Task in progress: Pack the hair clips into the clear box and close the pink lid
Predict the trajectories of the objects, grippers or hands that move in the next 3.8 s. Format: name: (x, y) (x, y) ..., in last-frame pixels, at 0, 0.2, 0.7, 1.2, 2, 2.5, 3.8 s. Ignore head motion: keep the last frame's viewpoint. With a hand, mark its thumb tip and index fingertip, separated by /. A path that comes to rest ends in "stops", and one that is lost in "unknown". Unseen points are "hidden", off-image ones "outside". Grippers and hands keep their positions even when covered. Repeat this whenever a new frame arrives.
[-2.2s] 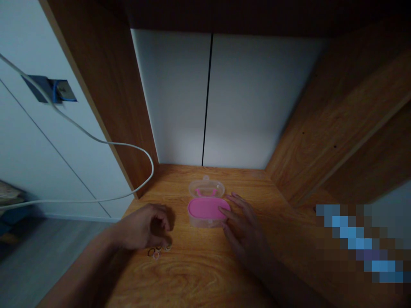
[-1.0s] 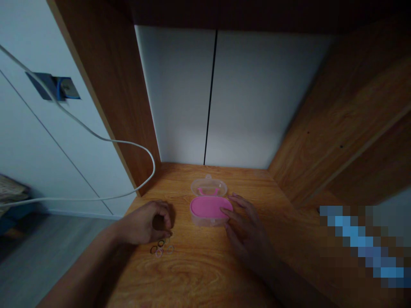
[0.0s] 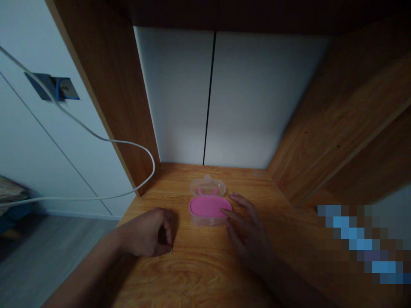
pale green hair ties: (171, 249) (175, 249) (205, 250) (214, 247) (215, 245) (208, 234) (214, 240)
left hand: (166, 248)/(168, 249) (167, 248)/(170, 250) (202, 253)/(196, 255) (214, 247)/(210, 245) (210, 247)/(218, 246) (205, 239)/(209, 240) (213, 242)/(218, 244)
right hand: (232, 223)/(222, 211) (234, 224)/(223, 215) (210, 263)/(209, 252) (215, 250)/(213, 246) (216, 248)/(214, 242) (222, 238)/(226, 235) (215, 244)/(213, 239)

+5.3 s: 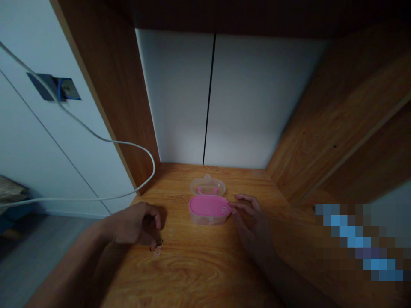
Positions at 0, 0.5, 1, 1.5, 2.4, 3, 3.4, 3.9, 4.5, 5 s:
black hair tie: (159, 242) (162, 239) (164, 235) (164, 236) hidden hidden (208, 245) (210, 241) (213, 243) (210, 241)
black hair tie: (153, 247) (153, 247) (153, 247) (153, 247) hidden hidden hidden (211, 241) stops
pink hair ties: (157, 251) (170, 241) (171, 238) stops
left hand: (156, 245)/(158, 232) (171, 247)/(164, 235) (161, 238)/(161, 236) (161, 235)/(162, 234) (157, 245)/(165, 245) (203, 254)/(200, 253) (209, 246)/(196, 241) (211, 246)/(211, 240) (212, 248)/(216, 248) (208, 245)/(210, 245)
right hand: (234, 209)/(229, 205) (234, 210)/(229, 205) (233, 210)/(228, 206) (233, 210)/(228, 206) (235, 218)/(228, 214) (208, 262)/(205, 254) (212, 249)/(208, 246) (216, 245)/(211, 241) (218, 250)/(214, 241) (217, 246)/(215, 241)

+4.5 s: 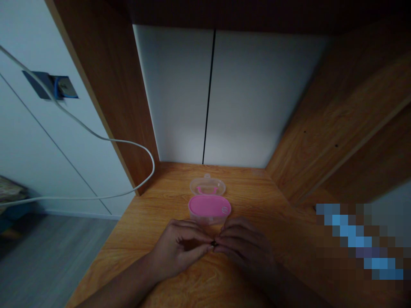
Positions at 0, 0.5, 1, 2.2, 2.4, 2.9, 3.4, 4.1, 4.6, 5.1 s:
black hair tie: (213, 244) (209, 242) (203, 234) (215, 235) (214, 235) (227, 212) (222, 204) stops
black hair tie: (215, 244) (213, 242) (224, 234) (215, 235) (215, 235) (227, 212) (222, 204) stops
pale yellow hair tie: (167, 237) (167, 237) (167, 237) (167, 237) (167, 237) (167, 237) (167, 237) (167, 237) (168, 238) (187, 244)
left hand: (212, 248)/(216, 248) (208, 246)/(210, 245) (201, 237)/(201, 238) (216, 237)/(222, 241) (215, 236)/(220, 245) (192, 217)/(190, 235) (172, 207)/(166, 218) (170, 232)/(171, 233) (165, 241)/(165, 238) (184, 247)/(181, 245)
right hand: (218, 250)/(214, 242) (217, 246)/(215, 241) (223, 236)/(224, 235) (218, 242)/(214, 236) (218, 242)/(213, 237) (229, 215)/(226, 211) (224, 200)/(223, 197) (229, 235)/(220, 233) (229, 234)/(221, 233) (217, 250)/(212, 246)

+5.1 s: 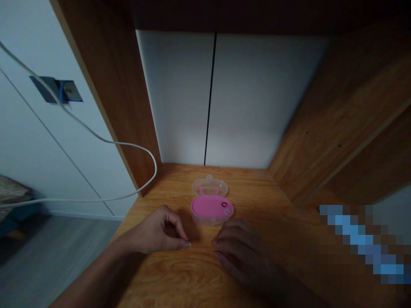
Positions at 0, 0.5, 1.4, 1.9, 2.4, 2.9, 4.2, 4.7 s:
pale yellow hair tie: (189, 245) (212, 257) (220, 210) stops
pink hair ties: (177, 236) (177, 236) (177, 236) (177, 236) (180, 236) (181, 237) (215, 245) (224, 240)
left hand: (187, 248)/(184, 246) (213, 265)/(204, 255) (185, 212)/(178, 224) (182, 228)/(182, 228) (182, 235)/(179, 238) (181, 235)/(181, 239) (214, 249)/(220, 248) (207, 238)/(211, 240)
right hand: (220, 251)/(215, 248) (210, 262)/(208, 257) (222, 210)/(221, 208) (235, 218)/(229, 211) (236, 221)/(228, 216) (237, 222)/(228, 219) (216, 251)/(217, 243) (222, 237)/(224, 237)

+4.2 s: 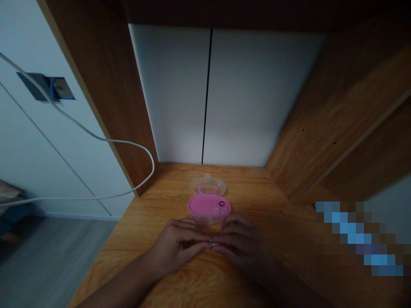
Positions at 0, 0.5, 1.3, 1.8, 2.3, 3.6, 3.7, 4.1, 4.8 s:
pink hair ties: (211, 243) (220, 238) (217, 228) (229, 219) hidden (224, 214) (225, 213) (220, 223) (212, 238)
left hand: (210, 248)/(217, 246) (203, 237)/(208, 238) (190, 250)/(192, 249) (211, 248)/(213, 231) (206, 247)/(204, 249) (211, 249)/(213, 252) (213, 249)/(215, 252) (211, 242)/(215, 242) (212, 245)/(212, 238)
right hand: (212, 249)/(213, 242) (218, 235)/(220, 236) (220, 230)/(221, 229) (234, 220)/(235, 223) (231, 210)/(228, 208) (228, 217)/(224, 214) (229, 217)/(225, 214) (227, 226)/(223, 225) (217, 243)/(214, 236)

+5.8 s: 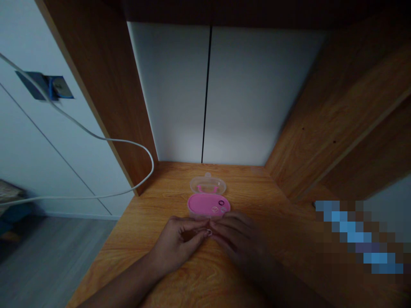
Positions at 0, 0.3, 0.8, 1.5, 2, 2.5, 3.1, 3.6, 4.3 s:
clear oval box with pink tray and hinged lid: (209, 204) (209, 204) (209, 204) (207, 204) (204, 209) (205, 210) (206, 211) stops
pink hair ties: (209, 232) (210, 234) (210, 235) (195, 210) (191, 212) (194, 213) (194, 213) hidden hidden
left hand: (211, 233)/(219, 229) (210, 234)/(219, 227) (206, 240)/(218, 236) (193, 213)/(196, 211) (190, 211)/(193, 211) (200, 230)/(189, 191) (200, 227)/(188, 187) (200, 227)/(197, 193) (207, 232)/(198, 199)
right hand: (214, 236)/(209, 228) (212, 237)/(208, 233) (213, 238)/(210, 235) (219, 219)/(218, 197) (216, 224)/(216, 201) (216, 228)/(224, 194) (216, 228)/(237, 186) (217, 224)/(214, 207) (216, 232)/(216, 210)

